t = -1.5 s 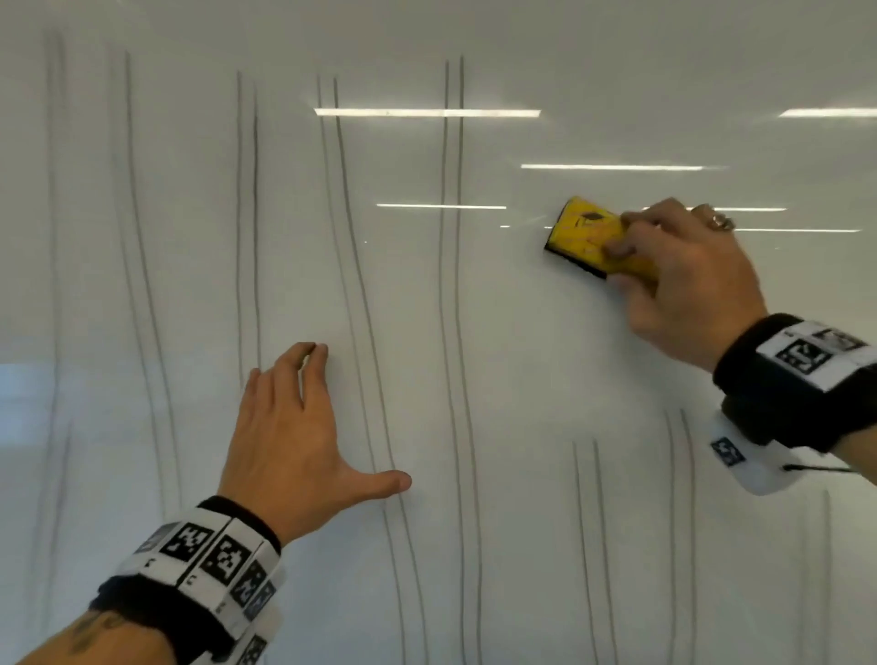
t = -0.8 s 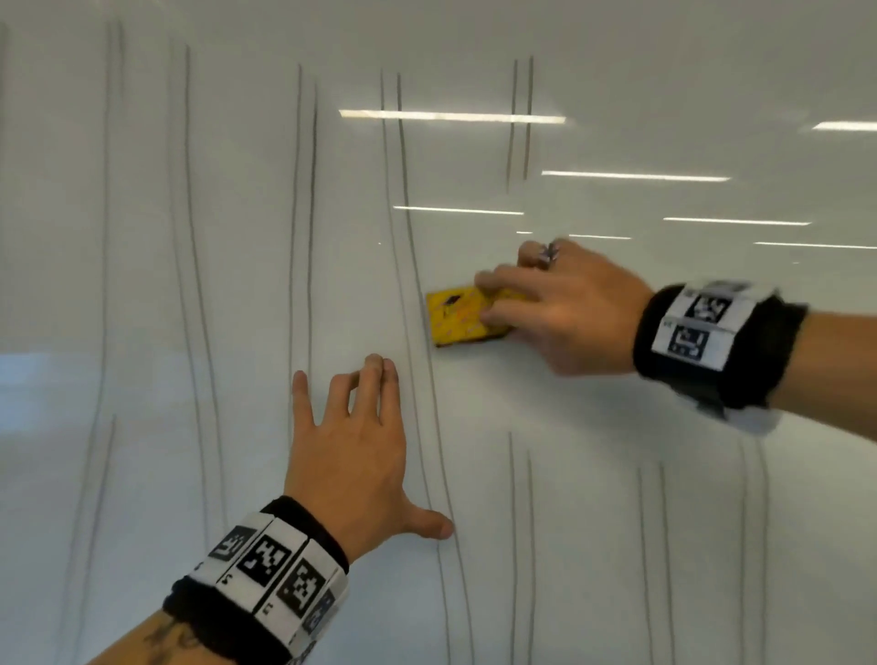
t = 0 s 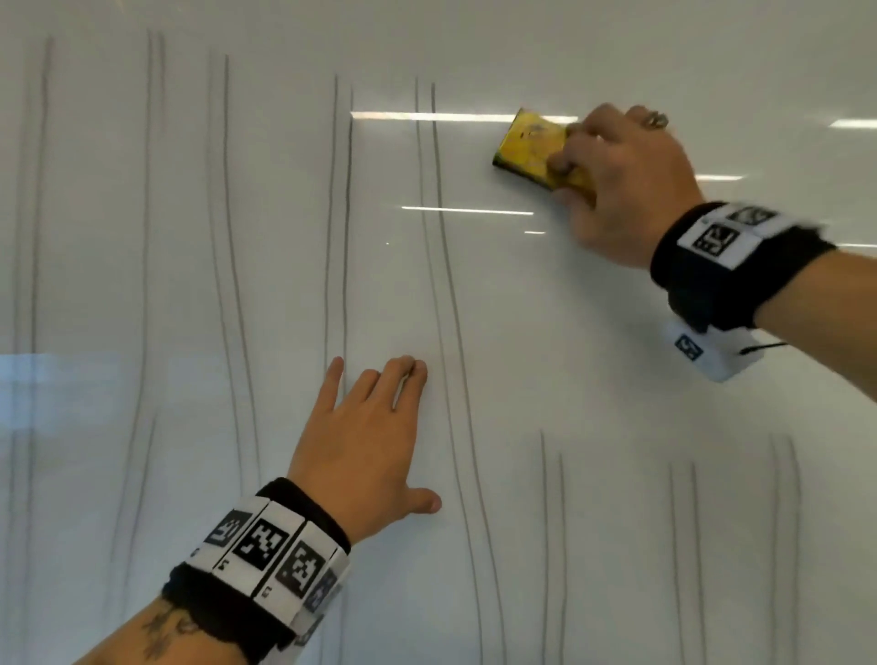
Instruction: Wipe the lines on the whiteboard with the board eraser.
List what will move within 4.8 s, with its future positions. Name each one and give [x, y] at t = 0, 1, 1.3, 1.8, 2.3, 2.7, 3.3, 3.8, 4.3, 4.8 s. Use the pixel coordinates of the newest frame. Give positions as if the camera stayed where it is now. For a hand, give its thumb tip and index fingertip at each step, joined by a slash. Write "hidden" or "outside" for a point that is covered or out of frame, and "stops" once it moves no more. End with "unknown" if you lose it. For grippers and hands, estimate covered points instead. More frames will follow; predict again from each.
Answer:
yellow board eraser: [544, 154] [501, 275] [429, 65] [424, 439] [440, 362] [440, 221] [350, 162] [365, 28] [325, 418] [312, 456]
left hand: [457, 495]/[420, 350] [432, 492]/[409, 379] [401, 456]/[393, 365] [287, 383]/[294, 337] [287, 423]/[299, 355] [274, 426]/[302, 359] [229, 422]/[242, 356] [221, 473]/[188, 370] [228, 456]/[205, 353] [202, 457]/[199, 346]
right hand: [564, 191]/[559, 173] [526, 305]/[519, 285] [454, 91]/[448, 41] [477, 457]/[437, 429] [475, 388]/[451, 365] [463, 253]/[454, 226] [361, 199]/[362, 174] [383, 66]/[389, 38] [358, 447]/[335, 423] [355, 472]/[323, 453]

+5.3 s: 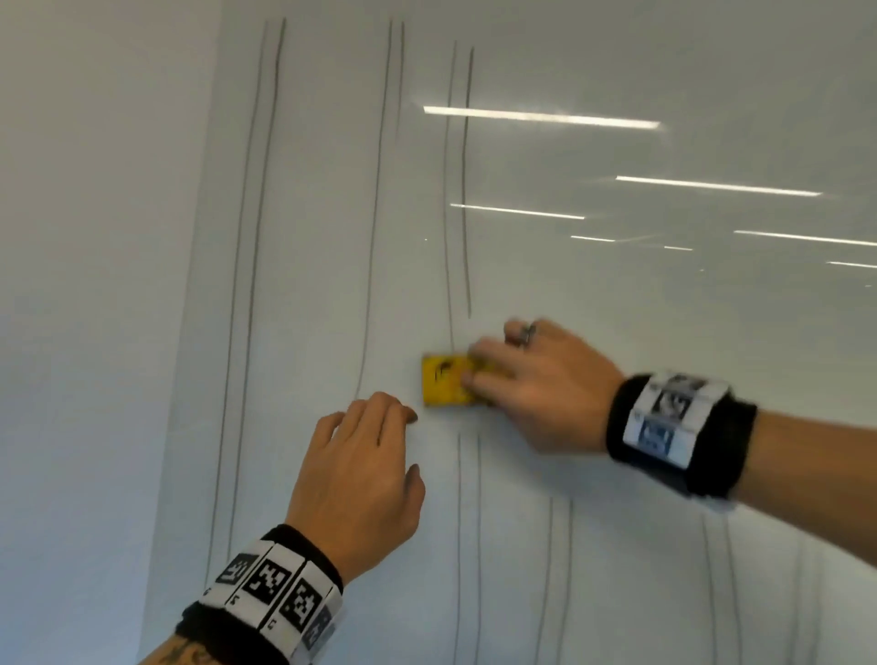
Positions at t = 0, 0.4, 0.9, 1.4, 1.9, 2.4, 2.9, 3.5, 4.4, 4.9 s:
yellow board eraser: [465, 380] [442, 333] [424, 235] [401, 188] [394, 141] [390, 34] [359, 271] [379, 262] [261, 206] [261, 94]
left hand: [412, 480]/[408, 428] [405, 552]/[413, 450] [400, 524]/[416, 425] [366, 601]/[405, 474] [393, 543]/[405, 471] [309, 415]/[301, 319] [308, 421]/[290, 329] [266, 423]/[267, 369] [288, 516]/[327, 408] [287, 535]/[325, 435]
right hand: [515, 400]/[483, 380] [479, 350]/[461, 332] [453, 274]/[435, 249] [436, 215]/[418, 198] [423, 175]/[407, 155] [411, 68]/[406, 39] [386, 294]/[371, 272] [402, 291]/[388, 265] [296, 232]/[280, 214] [290, 124]/[285, 102]

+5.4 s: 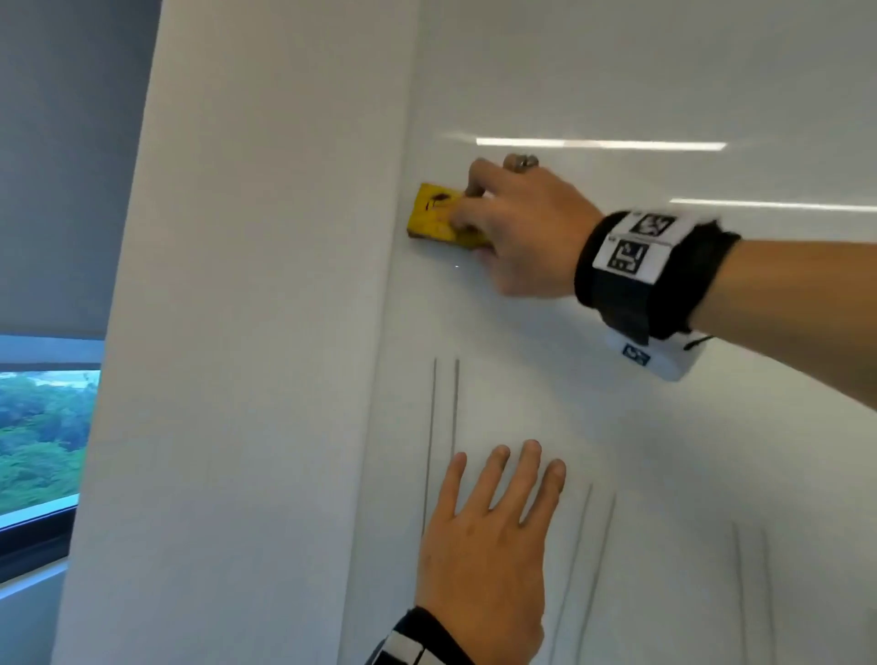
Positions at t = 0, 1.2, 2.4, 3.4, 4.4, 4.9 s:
yellow board eraser: [451, 218] [448, 556] [563, 435] [686, 517] outside outside
left hand: [536, 568]/[568, 451] [386, 394]/[439, 388] [456, 398]/[543, 335] [468, 411]/[539, 335] [836, 456]/[864, 361] [850, 457]/[846, 374]
right hand: [490, 251]/[470, 229] [495, 572]/[467, 549] [591, 471]/[577, 442] [741, 562]/[705, 529] outside outside

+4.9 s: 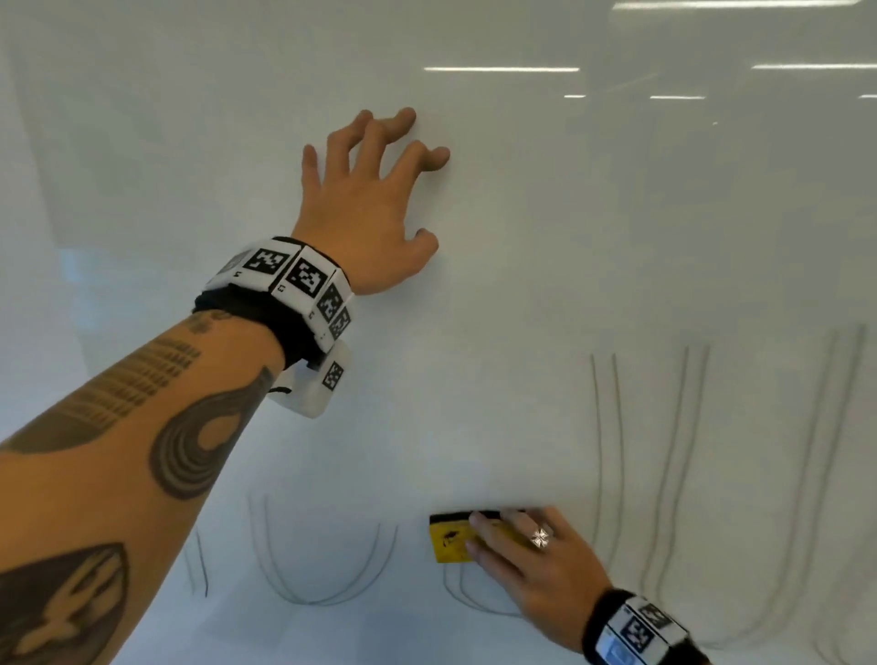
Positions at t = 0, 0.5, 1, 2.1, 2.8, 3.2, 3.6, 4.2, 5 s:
yellow board eraser: [471, 536] [567, 472] [662, 361] outside outside outside [866, 594] outside outside
left hand: [427, 235]/[436, 158] [429, 235]/[433, 161] [436, 236]/[433, 162] [664, 317]/[757, 174] [669, 323]/[745, 183] [669, 325]/[739, 186] [739, 297]/[733, 180] outside outside
right hand: [494, 545]/[476, 534] [615, 496]/[580, 477] [703, 396]/[679, 370] outside outside outside outside/[874, 593] outside outside

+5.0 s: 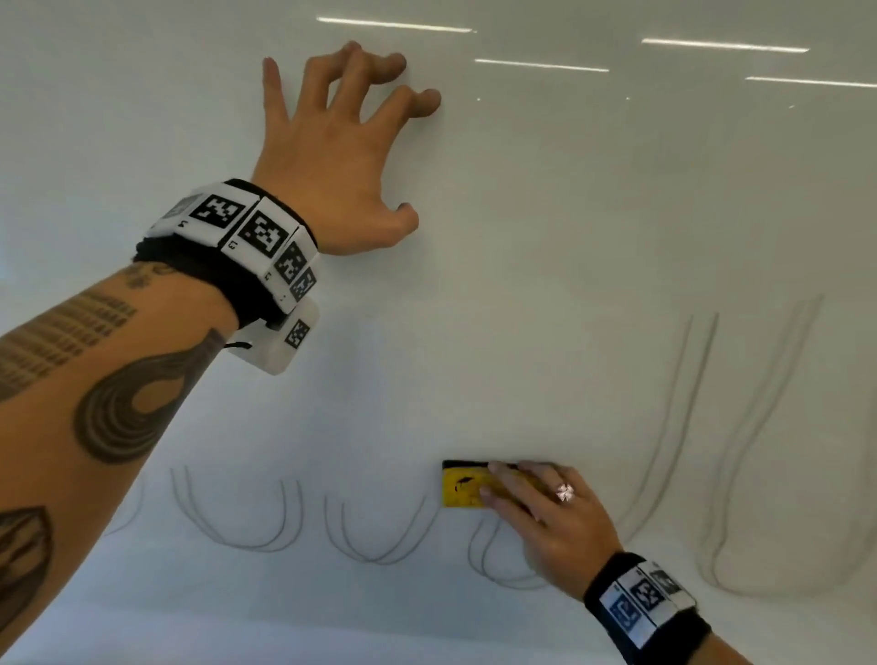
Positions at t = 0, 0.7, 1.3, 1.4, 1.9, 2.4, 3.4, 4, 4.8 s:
yellow board eraser: [484, 485] [637, 305] [664, 404] [740, 291] [628, 208] [568, 188] [665, 465] [393, 314] [250, 319]
left hand: [409, 213]/[425, 103] [412, 214]/[419, 111] [502, 149]/[478, 75] [528, 142]/[534, 68] [447, 86]/[452, 32] [373, 68]/[367, 17] [554, 73]/[553, 32] [93, 91]/[117, 70] [87, 105]/[120, 87]
right hand: [518, 494]/[490, 483] [671, 339]/[657, 312] [712, 415]/[677, 399] [777, 321]/[757, 296] [663, 248]/[653, 215] [608, 235]/[588, 197] [714, 476]/[672, 460] [446, 329]/[410, 307] [298, 332]/[280, 318]

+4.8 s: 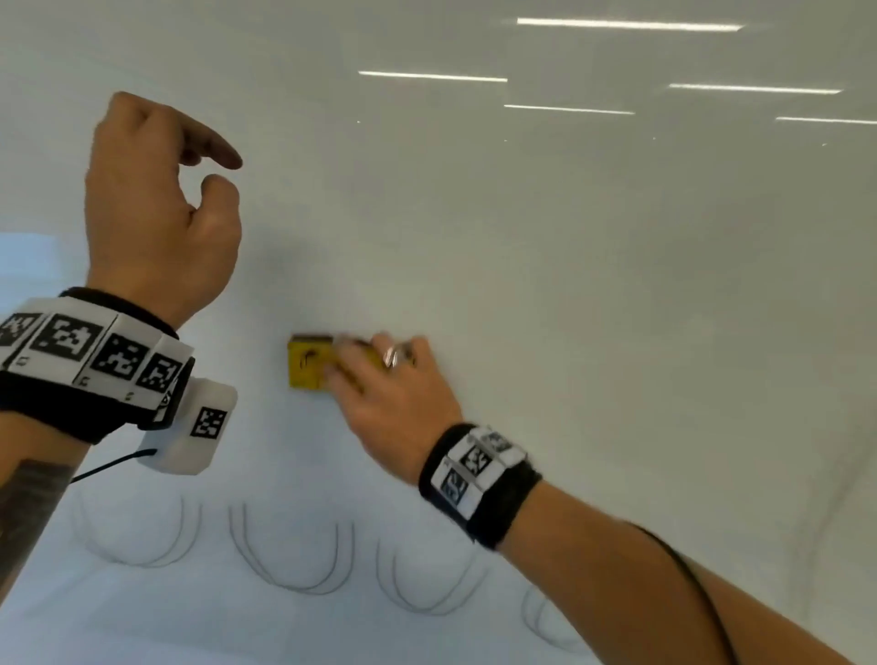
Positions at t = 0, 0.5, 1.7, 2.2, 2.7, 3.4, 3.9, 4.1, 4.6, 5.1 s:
yellow board eraser: [326, 363] [809, 366] outside outside outside outside outside outside outside outside
left hand: [215, 176]/[245, 160] [688, 264]/[684, 238] outside outside outside outside outside outside outside outside
right hand: [372, 377]/[351, 362] [859, 407]/[830, 374] outside outside outside outside outside outside outside outside

